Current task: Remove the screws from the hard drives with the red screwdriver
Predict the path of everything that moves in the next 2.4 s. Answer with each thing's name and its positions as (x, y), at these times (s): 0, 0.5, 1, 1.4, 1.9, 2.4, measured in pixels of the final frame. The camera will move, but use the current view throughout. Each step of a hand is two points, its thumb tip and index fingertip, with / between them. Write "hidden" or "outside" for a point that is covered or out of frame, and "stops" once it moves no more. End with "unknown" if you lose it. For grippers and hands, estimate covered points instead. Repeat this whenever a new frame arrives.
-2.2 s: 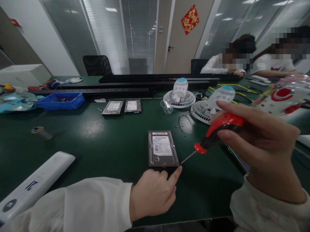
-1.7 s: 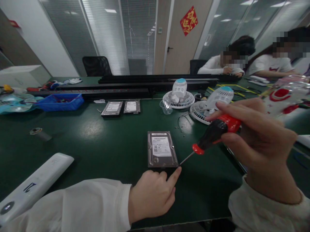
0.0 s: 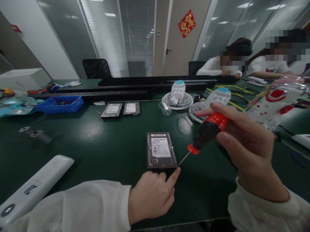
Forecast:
right hand: (212, 136)/(214, 106) (203, 140)/(211, 111) (207, 139)/(215, 106) (209, 139)/(216, 107) (210, 140)/(218, 106) (210, 140)/(224, 107)

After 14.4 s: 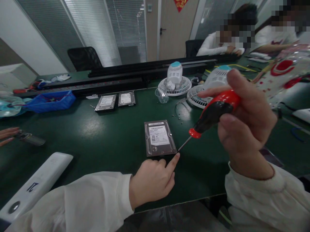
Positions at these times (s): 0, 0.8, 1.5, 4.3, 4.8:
right hand: (217, 121)/(236, 75) (227, 120)/(232, 75) unknown

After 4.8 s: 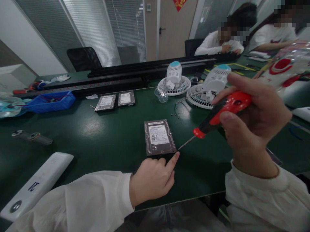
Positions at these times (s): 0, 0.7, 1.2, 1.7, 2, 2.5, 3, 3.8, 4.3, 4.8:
red and black screwdriver: hidden (215, 120) (216, 120) (216, 121) (217, 121) (245, 133) (201, 161) (199, 158) stops
left hand: (173, 172)/(178, 152) (172, 172)/(178, 152) (172, 172)/(177, 152) (172, 172)/(178, 152) (172, 172)/(177, 152) (172, 172)/(177, 152) (171, 171)/(177, 152) (172, 172)/(176, 155) (172, 172)/(176, 159) (172, 172)/(179, 154)

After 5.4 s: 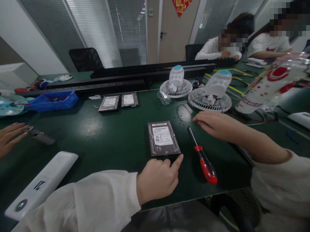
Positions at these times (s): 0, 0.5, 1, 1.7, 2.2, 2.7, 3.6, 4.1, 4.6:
red and black screwdriver: (203, 159) (206, 161) (205, 140) (204, 104) (202, 104) (202, 104) (184, 102) (185, 102) (188, 102)
left hand: (177, 174)/(182, 156) (179, 170)/(188, 159) (172, 158)/(177, 147) (173, 157)/(176, 143) (174, 158)/(176, 143) (173, 157)/(175, 143) (174, 158)/(175, 144) (174, 159)/(175, 143) (178, 157)/(177, 140)
right hand: (198, 124)/(193, 125) (218, 169)/(202, 167) unknown

